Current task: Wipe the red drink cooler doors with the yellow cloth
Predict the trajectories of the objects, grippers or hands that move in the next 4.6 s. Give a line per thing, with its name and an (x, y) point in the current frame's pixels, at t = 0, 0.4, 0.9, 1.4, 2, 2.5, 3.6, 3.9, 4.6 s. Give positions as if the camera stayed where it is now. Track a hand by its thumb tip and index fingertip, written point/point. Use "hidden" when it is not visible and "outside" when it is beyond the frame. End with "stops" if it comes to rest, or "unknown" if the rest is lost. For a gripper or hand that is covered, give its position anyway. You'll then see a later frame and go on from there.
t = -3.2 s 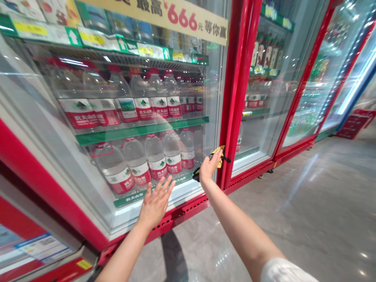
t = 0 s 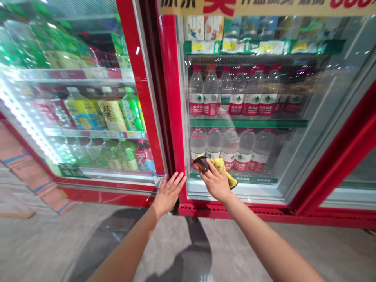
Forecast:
yellow cloth with black trim: (216, 168) (212, 166) (200, 168) (195, 171) (197, 161) (206, 165) (236, 161) (266, 155) (272, 153)
left hand: (177, 191)/(186, 178) (173, 192)/(181, 179) (171, 194)/(178, 181) (165, 191)/(170, 176) (167, 181)/(169, 164) (177, 172)/(178, 155) (210, 166)/(210, 150) (218, 167)/(222, 152) (231, 170)/(241, 156)
right hand: (206, 176)/(198, 170) (201, 173)/(193, 168) (191, 178)/(179, 172) (182, 181)/(174, 174) (186, 170)/(176, 160) (195, 174)/(185, 166) (227, 170)/(216, 161) (252, 163)/(248, 150) (263, 164)/(256, 150)

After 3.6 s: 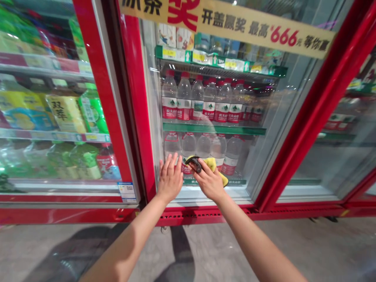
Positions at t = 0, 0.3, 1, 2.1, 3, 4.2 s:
yellow cloth with black trim: (207, 168) (233, 162) (239, 159) (270, 161) (278, 174) (271, 154)
left hand: (182, 173)/(181, 158) (190, 174)/(193, 159) (203, 176)/(211, 163) (219, 178)/(229, 163) (225, 181)/(236, 165) (211, 172)/(219, 156)
right hand: (199, 177)/(188, 168) (222, 169)/(218, 156) (232, 170)/(226, 157) (261, 162)/(275, 147) (267, 179)/(272, 164) (264, 153)/(273, 140)

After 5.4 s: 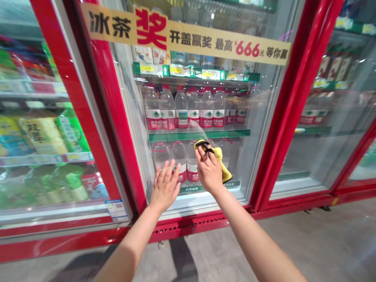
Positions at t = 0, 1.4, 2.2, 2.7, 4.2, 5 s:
yellow cloth with black trim: (211, 157) (172, 174) (159, 191) (147, 153) (173, 160) (200, 164)
left hand: (179, 182)/(180, 166) (142, 199)/(139, 182) (126, 203)/(124, 186) (119, 187)/(113, 171) (134, 177)/(129, 161) (165, 175)/(166, 159)
right hand: (200, 166)/(194, 152) (158, 184)/(146, 177) (146, 205)/(135, 204) (134, 168)/(115, 163) (164, 175)/(149, 169) (194, 173)/(185, 159)

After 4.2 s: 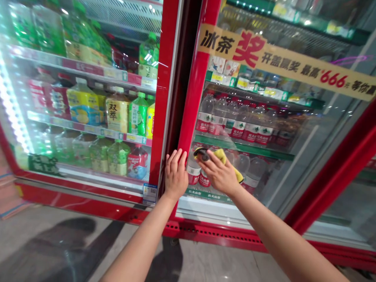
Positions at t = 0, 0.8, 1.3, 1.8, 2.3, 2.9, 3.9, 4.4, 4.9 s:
yellow cloth with black trim: (219, 161) (241, 172) (263, 177) (282, 177) (304, 182) (322, 184) (300, 183) (315, 171) (305, 167)
left hand: (183, 167)/(185, 152) (208, 173)/(216, 160) (227, 178)/(234, 164) (236, 188)/(248, 175) (238, 189)/(251, 176) (249, 189)/(266, 175) (253, 175)/(272, 163) (250, 176)/(269, 164) (248, 173)/(266, 161)
right hand: (207, 173)/(196, 164) (232, 180)/(228, 164) (250, 181)/(250, 164) (268, 181)/(279, 165) (292, 179)/(312, 170) (321, 180)/(338, 172) (287, 180)/(300, 167) (298, 170)/(313, 155) (290, 168)/(295, 153)

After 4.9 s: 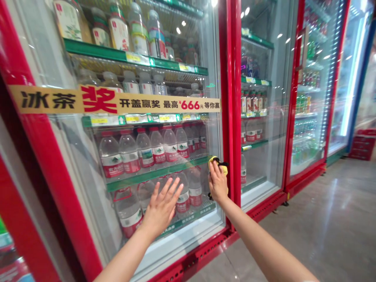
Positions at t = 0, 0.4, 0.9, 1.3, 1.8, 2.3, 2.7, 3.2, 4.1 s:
yellow cloth with black trim: (217, 172) (202, 181) (189, 185) (165, 195) (142, 206) (125, 216) (114, 209) (95, 188) (107, 171)
left hand: (176, 204)/(184, 187) (166, 206)/(171, 185) (139, 219)/(143, 196) (115, 225)/(119, 201) (83, 239)/(78, 212) (64, 262)/(69, 230) (33, 272)/(46, 234) (32, 259)/(26, 226) (45, 244)/(34, 213)
right hand: (210, 176)/(207, 163) (194, 189)/(184, 179) (180, 196)/(167, 188) (153, 208)/(135, 202) (126, 222)/(108, 215) (106, 238)/(84, 232) (94, 234)/(69, 233) (73, 212)/(44, 207) (89, 195)/(62, 186)

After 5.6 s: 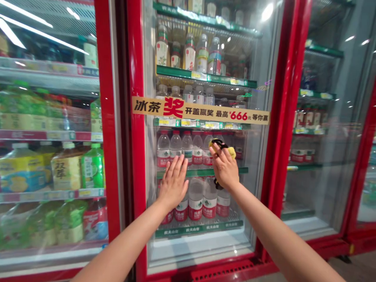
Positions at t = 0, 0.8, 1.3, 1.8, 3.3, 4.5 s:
yellow cloth with black trim: (223, 156) (245, 159) (263, 170) (274, 167) (256, 141) (213, 146)
left hand: (188, 180)/(188, 159) (208, 184)/(212, 164) (214, 185)/(220, 165) (220, 181)/(228, 163) (209, 177)/(216, 160) (175, 177)/(179, 159)
right hand: (215, 162)/(210, 148) (237, 164)/(235, 149) (257, 170)/(259, 154) (264, 167)/(265, 154) (249, 136)/(257, 124) (202, 149)/(199, 132)

